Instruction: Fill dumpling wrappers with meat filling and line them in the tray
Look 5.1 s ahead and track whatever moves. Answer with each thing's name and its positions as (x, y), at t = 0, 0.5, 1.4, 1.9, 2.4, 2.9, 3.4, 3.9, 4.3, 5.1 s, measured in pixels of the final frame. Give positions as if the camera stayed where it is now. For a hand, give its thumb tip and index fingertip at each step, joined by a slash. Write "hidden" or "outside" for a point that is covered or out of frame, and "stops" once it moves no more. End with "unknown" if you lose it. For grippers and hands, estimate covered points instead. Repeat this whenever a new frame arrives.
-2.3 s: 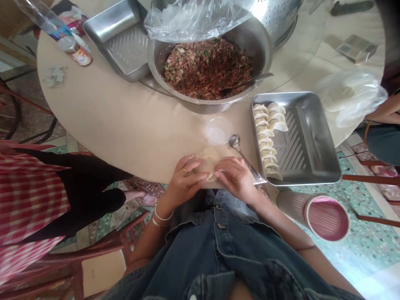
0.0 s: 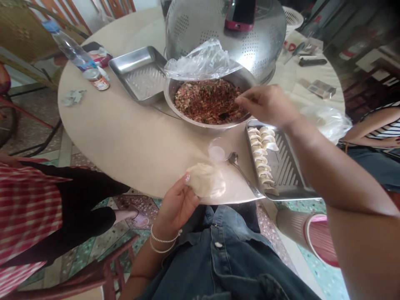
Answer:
round dumpling wrapper: (202, 179) (202, 178) (205, 156) (212, 153) (212, 161) (205, 171) (194, 168) (206, 163) (203, 167) (210, 171)
long metal filling spoon: (236, 108) (238, 98) (252, 103) (241, 164) (241, 136) (241, 113) stops
left hand: (191, 171)/(204, 170) (190, 172)/(201, 170) (187, 152)/(206, 147) (191, 149)/(208, 139) (197, 154)/(214, 148) (189, 162)/(203, 156) (179, 162)/(191, 151) (193, 158)/(208, 150) (190, 161)/(203, 156) (194, 162)/(213, 158)
right hand: (238, 100)/(238, 103) (237, 87)/(240, 99) (277, 84)/(267, 95) (270, 187)/(268, 183) unknown

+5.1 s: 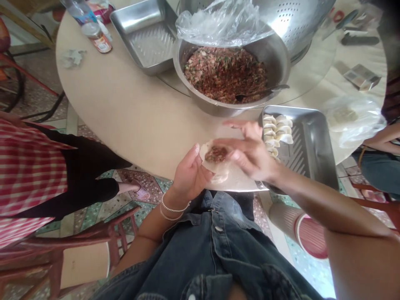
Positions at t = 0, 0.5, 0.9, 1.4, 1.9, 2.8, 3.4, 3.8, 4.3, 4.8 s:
round dumpling wrapper: (216, 155) (208, 151) (210, 152) (223, 160) (229, 164) (230, 168) (234, 162) (235, 163) (232, 158) (236, 167)
left hand: (199, 144)/(221, 141) (189, 141)/(216, 136) (191, 140)/(221, 136) (203, 144)/(232, 141) (211, 148)/(240, 147) (215, 148)/(237, 140) (225, 165)/(247, 149) (230, 166)/(232, 136) (249, 184)/(232, 138) (245, 182)/(247, 151)
right hand: (232, 154)/(215, 144) (222, 154)/(217, 140) (216, 193)/(207, 167) (232, 194)/(223, 178) (235, 180)/(232, 181) (236, 170)/(232, 166) (242, 160)/(242, 156) (244, 160)/(240, 149) (234, 161)/(237, 150) (237, 164)/(240, 155)

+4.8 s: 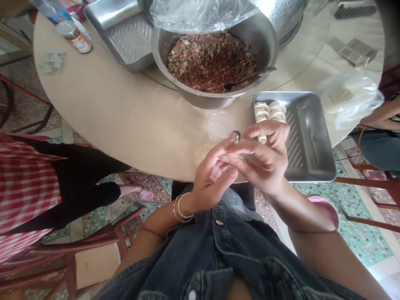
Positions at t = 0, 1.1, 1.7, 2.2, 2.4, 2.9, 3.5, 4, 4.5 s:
round dumpling wrapper: (225, 159) (226, 154) (224, 154) (222, 151) (219, 152) (222, 158) (225, 162) (228, 168) (275, 135)
left hand: (236, 173)/(234, 142) (229, 156)/(230, 147) (223, 157)/(227, 150) (219, 153)/(222, 135) (215, 149)/(221, 147) (222, 156)/(226, 151) (219, 138)/(239, 142) (226, 147)/(246, 144) (224, 153)/(241, 144)
right hand: (227, 156)/(228, 146) (223, 181)/(235, 122) (214, 195)/(229, 138) (216, 192)/(228, 140) (208, 196)/(227, 141) (223, 177)/(234, 141) (232, 159)/(228, 147) (235, 175)/(235, 161) (280, 136)/(277, 127)

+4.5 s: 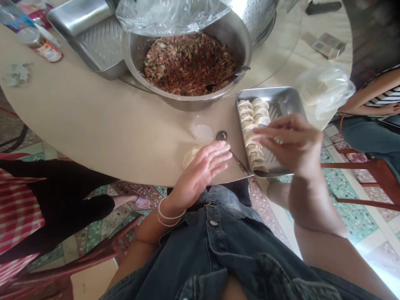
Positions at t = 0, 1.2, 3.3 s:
round dumpling wrapper: (191, 157) (198, 163) (185, 171)
long metal filling spoon: (228, 78) (228, 78) (210, 53)
left hand: (207, 157)/(224, 146) (195, 166)/(195, 158) (178, 160)/(190, 156)
right hand: (262, 134)/(259, 125) (205, 164)/(201, 159) (207, 39)/(214, 59)

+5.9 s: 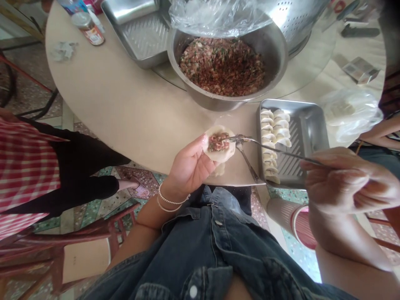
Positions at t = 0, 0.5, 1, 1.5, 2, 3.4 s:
round dumpling wrapper: (219, 144) (225, 151) (223, 152) (219, 151) (214, 147) (213, 145)
long metal filling spoon: (272, 149) (264, 147) (271, 129) (267, 116) (268, 146) (246, 159)
left hand: (206, 136)/(225, 128) (215, 141)/(231, 139) (209, 140)/(230, 136) (203, 139)/(226, 132) (199, 137)/(220, 132) (201, 136)/(218, 124)
right hand: (337, 172)/(328, 164) (303, 137)/(291, 141) (305, 118)/(295, 123) (311, 102)/(295, 112) (327, 154)/(314, 145) (276, 171)/(270, 167)

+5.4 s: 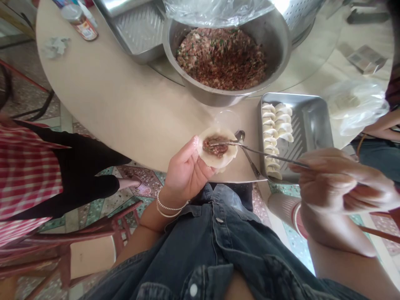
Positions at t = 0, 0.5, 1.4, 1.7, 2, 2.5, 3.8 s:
round dumpling wrapper: (218, 147) (225, 153) (206, 150) (188, 143) (194, 141) (207, 144) (198, 149)
left hand: (198, 137)/(222, 132) (207, 141)/(231, 138) (188, 140)/(208, 134) (170, 136)/(186, 125) (177, 134)/(195, 125) (191, 133)/(214, 130) (179, 138)/(204, 132)

